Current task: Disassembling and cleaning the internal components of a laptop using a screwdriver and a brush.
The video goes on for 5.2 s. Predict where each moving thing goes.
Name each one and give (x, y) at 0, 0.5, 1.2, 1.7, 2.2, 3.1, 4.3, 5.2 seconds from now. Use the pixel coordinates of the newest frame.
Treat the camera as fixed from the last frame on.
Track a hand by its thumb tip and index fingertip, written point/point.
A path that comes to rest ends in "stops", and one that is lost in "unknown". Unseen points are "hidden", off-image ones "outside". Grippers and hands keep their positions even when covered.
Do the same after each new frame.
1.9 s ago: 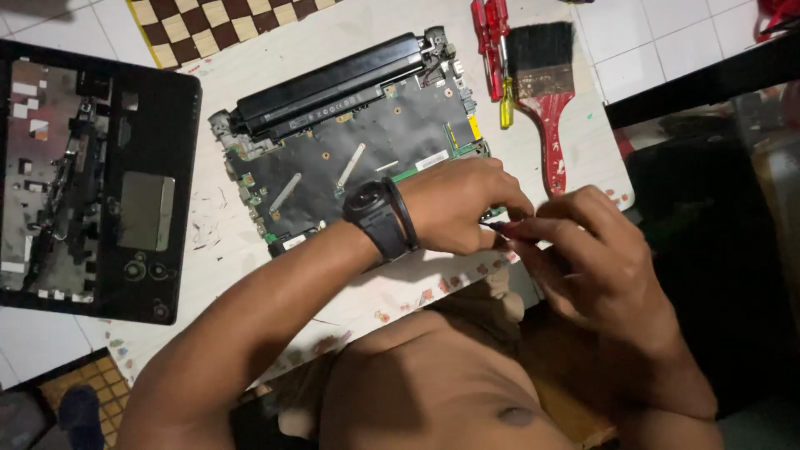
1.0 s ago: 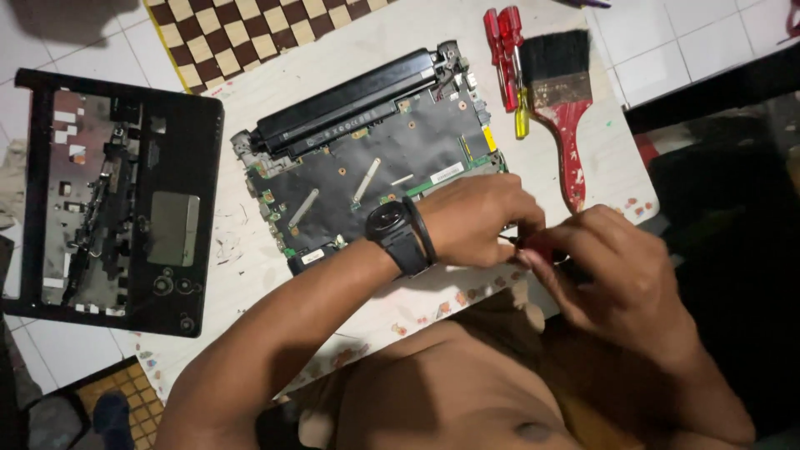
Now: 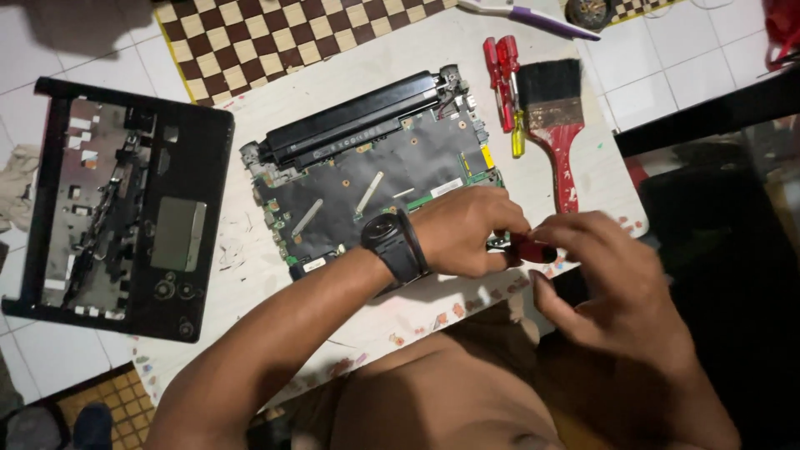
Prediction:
red and black handled screwdriver: (525, 250) (525, 252) (530, 246) (538, 243) (550, 240) (516, 251) (502, 252) (546, 253)
left hand: (497, 255)/(517, 242) (504, 256)/(516, 241) (508, 250)/(519, 239) (506, 253)/(519, 226) (448, 250)/(450, 221) (278, 318)/(284, 308) (215, 315)/(219, 313) (330, 321)/(318, 292)
right hand: (541, 284)/(541, 234) (528, 270)/(552, 221) (552, 281)/(532, 232) (544, 249)/(558, 233) (581, 237)/(596, 227) (555, 239)/(562, 231) (542, 237)/(547, 230) (612, 230)/(595, 232)

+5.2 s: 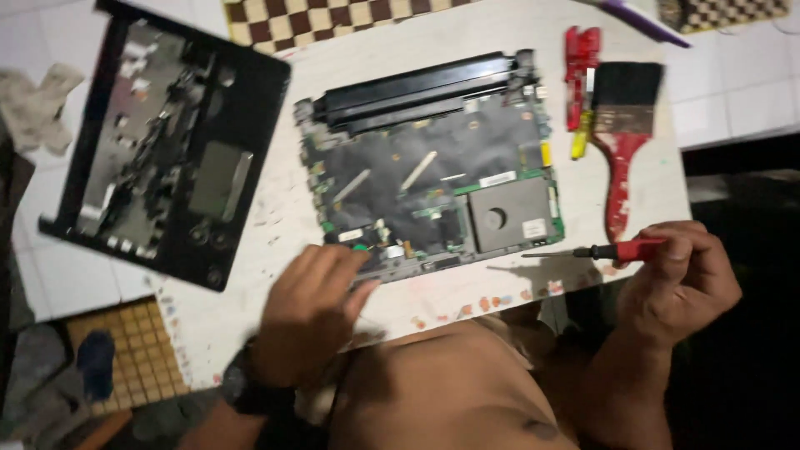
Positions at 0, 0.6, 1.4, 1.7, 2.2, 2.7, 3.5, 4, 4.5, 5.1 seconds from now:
red and black handled screwdriver: (600, 252) (670, 173) (621, 88) (625, 87) (627, 88) (644, 90) stops
left hand: (373, 285)/(366, 255) (474, 262)/(471, 217) (417, 281)/(412, 247) (426, 278)/(422, 248) (477, 226)/(480, 204) (546, 176)/(541, 169) (547, 179)/(546, 179) stops
right hand: (681, 238)/(658, 239) (682, 200)/(690, 213) (600, 120)/(610, 130) (595, 115)/(614, 119) (599, 123)/(611, 115) (562, 200)/(562, 196) stops

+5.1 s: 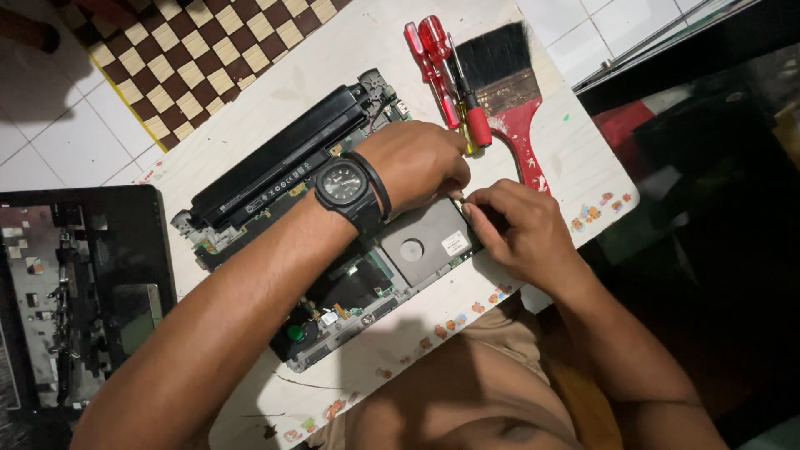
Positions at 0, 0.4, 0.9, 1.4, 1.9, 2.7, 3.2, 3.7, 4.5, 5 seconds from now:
small L-shaped green circuit board: (460, 204) (460, 204) (460, 204) (460, 204) (460, 204) (460, 204) (461, 197) (456, 189) (452, 243) (411, 252)
left hand: (455, 188)/(450, 188) (456, 187)/(450, 189) (454, 182)/(446, 186) (460, 183)/(449, 185) (459, 186)/(450, 186) (464, 185)/(454, 186) (460, 177)/(450, 173) (433, 196)/(438, 183) (452, 290)/(449, 273) (383, 290)/(380, 274)
right hand: (471, 209)/(470, 206) (470, 208)/(469, 205) (469, 208)/(469, 202) (469, 204)/(471, 202) (470, 206)/(473, 206) (477, 203)/(473, 204) (468, 209)/(474, 203) (471, 206)/(479, 209) (467, 236)/(465, 240) (517, 185)/(538, 171)

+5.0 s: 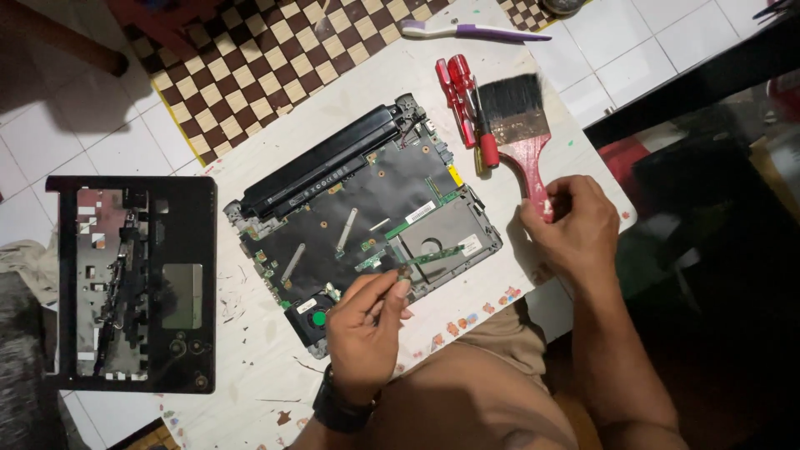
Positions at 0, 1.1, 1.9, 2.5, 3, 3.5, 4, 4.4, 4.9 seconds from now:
red-handled paintbrush: (524, 148) (584, 126) (496, 284) (505, 246) (493, 255) (493, 272) (507, 234) (538, 287) (442, 338)
small L-shaped green circuit board: (431, 257) (409, 244) (416, 240) (399, 240) (394, 241) (383, 245) (386, 243) (400, 246) (451, 274)
left hand: (404, 290)/(402, 276) (395, 292)/(393, 268) (401, 290)/(401, 276) (405, 288)/(404, 274) (395, 289)/(397, 273) (388, 290)/(389, 272) (378, 293)/(379, 278) (378, 298)/(374, 273) (395, 304)/(397, 291)
right hand: (531, 206)/(551, 194) (596, 192)/(617, 182) (604, 277)/(608, 261) (604, 265)/(595, 244) (586, 276)/(597, 261) (571, 274)/(565, 269) (626, 229)/(617, 219) (630, 233)/(633, 212) (468, 257)/(463, 248)

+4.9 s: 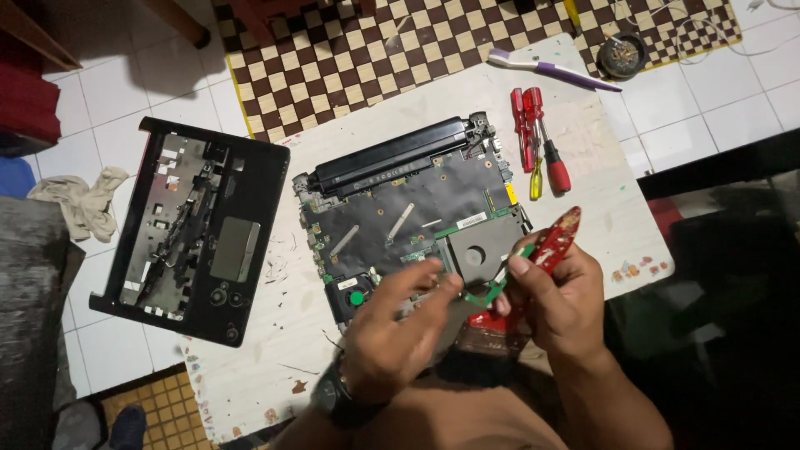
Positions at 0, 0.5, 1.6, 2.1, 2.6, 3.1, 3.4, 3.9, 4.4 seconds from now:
red-handled paintbrush: (502, 320) (484, 317) (531, 264) (534, 301) (533, 299) (562, 279) (555, 269) (549, 253) (509, 291)
small L-shaped green circuit board: (500, 276) (484, 269) (442, 256) (440, 265) (437, 274) (435, 283) (426, 267) (432, 252) (466, 274)
left hand: (443, 294)/(452, 280) (455, 301)/(457, 300) (425, 288)/(422, 291) (420, 303)/(433, 279) (424, 306)/(431, 297) (420, 289)/(423, 286) (413, 279)/(411, 282) (409, 278)/(408, 277) (439, 290)/(445, 283)
right hand: (519, 264)/(515, 255) (506, 265)/(500, 264) (651, 330)/(569, 265) (646, 326)/(598, 292) (670, 329)/(602, 290) (706, 325)/(637, 283) (615, 264)/(643, 258) (622, 242)/(608, 243) (495, 248)/(497, 278)

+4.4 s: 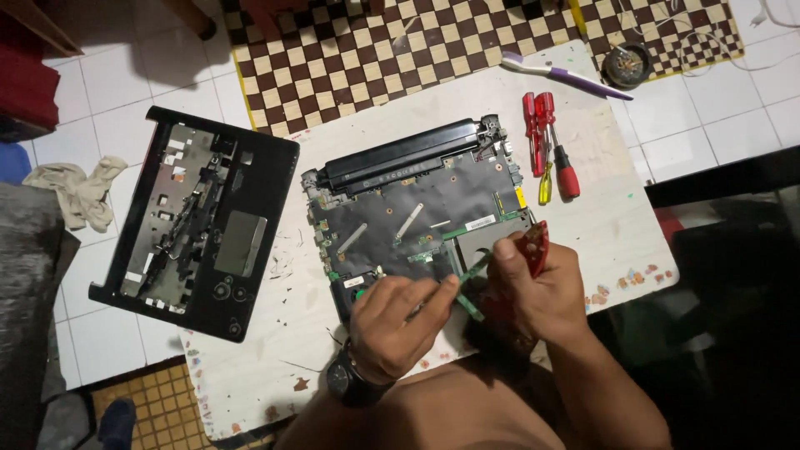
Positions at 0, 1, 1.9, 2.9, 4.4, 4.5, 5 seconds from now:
red-handled paintbrush: (515, 290) (604, 266) (568, 246) (549, 278) (553, 262) (533, 262) (522, 269)
small L-shaped green circuit board: (472, 271) (438, 248) (442, 256) (460, 288) (430, 254) (427, 267) (417, 256)
left hand: (445, 287)/(452, 279) (424, 278)/(426, 279) (428, 286)/(429, 290) (429, 282)/(440, 288) (423, 282)/(425, 286) (425, 288)/(427, 287) (420, 281)/(420, 288)
right hand: (503, 246)/(502, 277) (754, 270)/(705, 260) (658, 288)/(644, 260) (649, 318)/(622, 272) (708, 285)/(640, 267) (603, 249)/(598, 248) (625, 279)/(596, 252)

